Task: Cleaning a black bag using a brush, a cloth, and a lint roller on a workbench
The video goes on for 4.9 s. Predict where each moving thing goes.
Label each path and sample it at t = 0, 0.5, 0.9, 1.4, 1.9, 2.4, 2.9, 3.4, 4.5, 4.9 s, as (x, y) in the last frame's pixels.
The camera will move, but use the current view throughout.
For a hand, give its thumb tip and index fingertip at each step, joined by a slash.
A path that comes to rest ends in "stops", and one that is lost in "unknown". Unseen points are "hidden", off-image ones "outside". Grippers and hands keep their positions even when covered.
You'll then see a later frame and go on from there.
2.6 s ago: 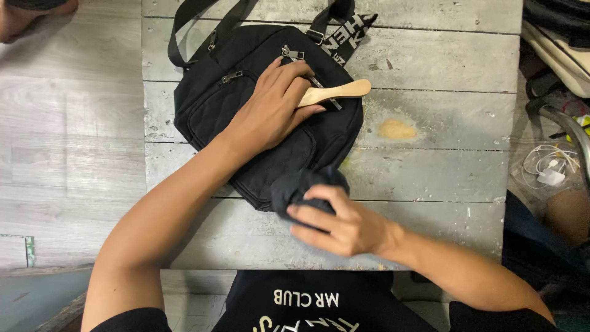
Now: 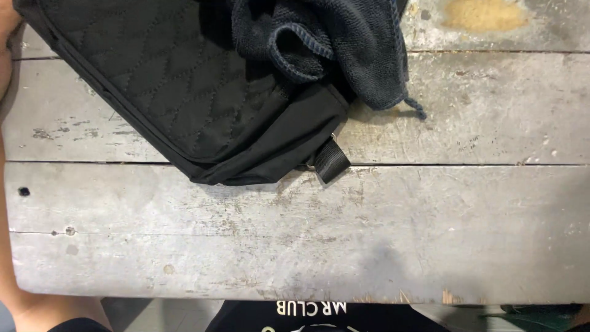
gray wooden plank table: hidden (353, 89) (357, 70) (357, 52) (358, 41) (358, 30) (358, 27) (358, 39) stops

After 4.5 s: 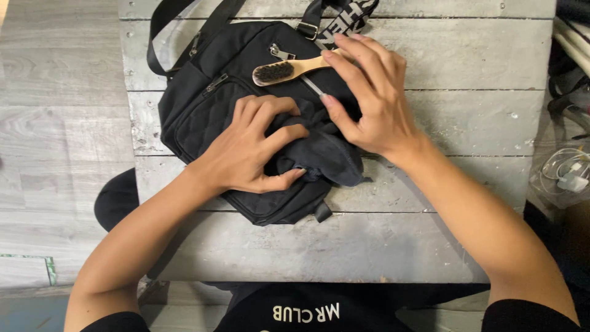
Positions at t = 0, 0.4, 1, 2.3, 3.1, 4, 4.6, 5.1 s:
black quilted bag: (258, 120) (258, 120) (258, 120) (273, 146) (290, 144) (318, 152) (318, 158) (315, 158)
dark gray microfiber cloth: (318, 148) (323, 148) (330, 158) (336, 174) (269, 116) (294, 142) (288, 144) (265, 153)
wooden brush with black bristles: (300, 67) (300, 70) (330, 97) (343, 113) (363, 113) (379, 104) (377, 106) (415, 84)
left hand: (305, 170)/(305, 129) (308, 166)/(299, 138) (320, 175)/(315, 139) (313, 185)/(317, 161) (282, 141)/(251, 119) (297, 164)/(273, 143) (284, 149)/(265, 140) (282, 158)/(262, 131)
right hand: (325, 93)/(327, 54) (326, 75)/(325, 50) (356, 103)/(343, 84) (358, 124)/(358, 107) (377, 140)/(372, 136) (391, 123)/(387, 122) (389, 120)/(390, 113) (424, 92)/(435, 87)

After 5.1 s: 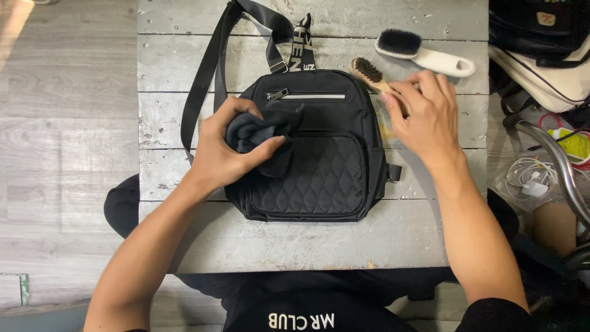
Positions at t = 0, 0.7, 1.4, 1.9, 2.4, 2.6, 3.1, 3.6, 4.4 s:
black quilted bag: (306, 146) (306, 146) (305, 151) (315, 155) (312, 147) (315, 147) (315, 140) stops
dark gray microfiber cloth: (261, 136) (202, 119) (232, 135) (234, 141) (259, 139) (267, 133) (254, 132) (252, 132) (257, 131)
wooden brush with black bristles: (383, 85) (378, 57) stops
white brush with gray grip: (424, 54) (467, 46) (330, 99) (336, 149) (350, 131) (369, 120) (323, 155) (328, 155) (323, 176)
left hand: (276, 138)/(259, 115) (193, 94)/(183, 88) (257, 138)/(233, 121) (249, 136)/(235, 139) (281, 134)/(271, 125) (297, 146)/(274, 121) (281, 137)/(254, 119) (287, 137)/(256, 118) (286, 137)/(256, 117)
right hand: (390, 89)/(398, 85) (487, 34)/(452, 54) (334, 112)/(340, 112) (332, 165)/(334, 166) (356, 144)/(350, 121) (381, 131)/(373, 111) (336, 166)/(323, 147) (339, 170)/(326, 151) (339, 179)/(324, 158)

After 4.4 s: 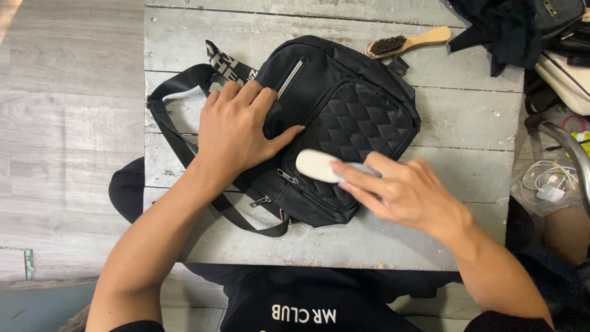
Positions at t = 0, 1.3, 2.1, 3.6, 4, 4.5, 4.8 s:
white brush with gray grip: (337, 170) (358, 186) (361, 145) (356, 136) (345, 178) (384, 164) (366, 191)
right hand: (353, 174)/(340, 151) (374, 194)/(363, 169) (366, 167)/(357, 143) (357, 163)/(350, 145) (358, 187)/(350, 161) (386, 187)/(380, 162) (379, 207)/(369, 181)

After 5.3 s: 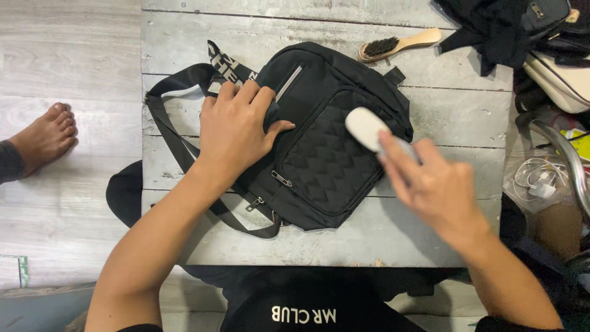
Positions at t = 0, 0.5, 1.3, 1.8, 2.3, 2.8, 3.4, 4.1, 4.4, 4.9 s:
black quilted bag: (324, 134) (324, 133) (318, 137) (313, 129) (309, 132) (311, 132) (291, 144) (295, 149) stops
dark gray microfiber cloth: (269, 114) (268, 115) (377, 95) (344, 158) (375, 161) (375, 140) (358, 144) (333, 149) stops
wooden brush with black bristles: (399, 44) (399, 44) (399, 44) (399, 44) (399, 44) (399, 44) (399, 44) (399, 44) (390, 49) (435, 27)
white brush with gray grip: (383, 138) (324, 164) (419, 95) (399, 94) (400, 97) (411, 87) (382, 108) (447, 26) (399, 29) outside
left hand: (289, 124)/(265, 104) (286, 125)/(269, 100) (389, 111)/(378, 93) (351, 171)/(349, 149) (381, 168)/(376, 146) (387, 190)/(395, 144) (348, 170)/(372, 156) (329, 176)/(346, 157) stops
right hand: (383, 166)/(375, 142) (339, 175)/(324, 159) (428, 107)/(422, 80) (407, 111)/(406, 86) (405, 116)/(406, 89) (394, 114)/(412, 95) (379, 132)/(382, 126) (427, 62)/(458, 45) (402, 53)/(423, 38) outside

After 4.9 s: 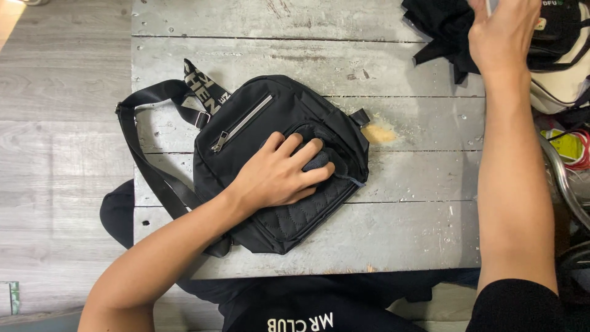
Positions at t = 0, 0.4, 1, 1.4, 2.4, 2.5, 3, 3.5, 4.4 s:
black quilted bag: (279, 162) (279, 162) (286, 143) (292, 140) (316, 133) (317, 132) (319, 130) (311, 146) (311, 164)
dark gray microfiber cloth: (320, 160) (318, 158) (325, 140) (242, 109) (206, 103) (204, 101) (190, 117) (192, 106) (198, 100)
wooden brush with black bristles: (409, 42) (439, 26) (435, 46) (432, 63) stops
white brush with gray grip: (489, 6) (459, 20) (436, 56) (357, 130) (327, 138) (329, 137) (312, 151) (304, 121) (299, 140)
black cloth: (444, 37) (432, 51) (422, 73) (430, 78) stops
left hand: (318, 184)/(329, 167) (314, 186)/(314, 135) (318, 157)/(315, 125) (250, 112)/(247, 98) (215, 114)/(217, 117) (213, 114)/(216, 118) (263, 103)/(237, 100) (270, 112)/(246, 102) (278, 113)/(258, 106)
right hand: (478, 3)/outside (456, 40)/(477, 37) (432, 75)/(453, 73) (358, 159)/(367, 165) (331, 157)/(333, 158) (332, 153)/(336, 159) (322, 162)/(319, 134) (311, 138)/(310, 115) (315, 129)/(297, 129)

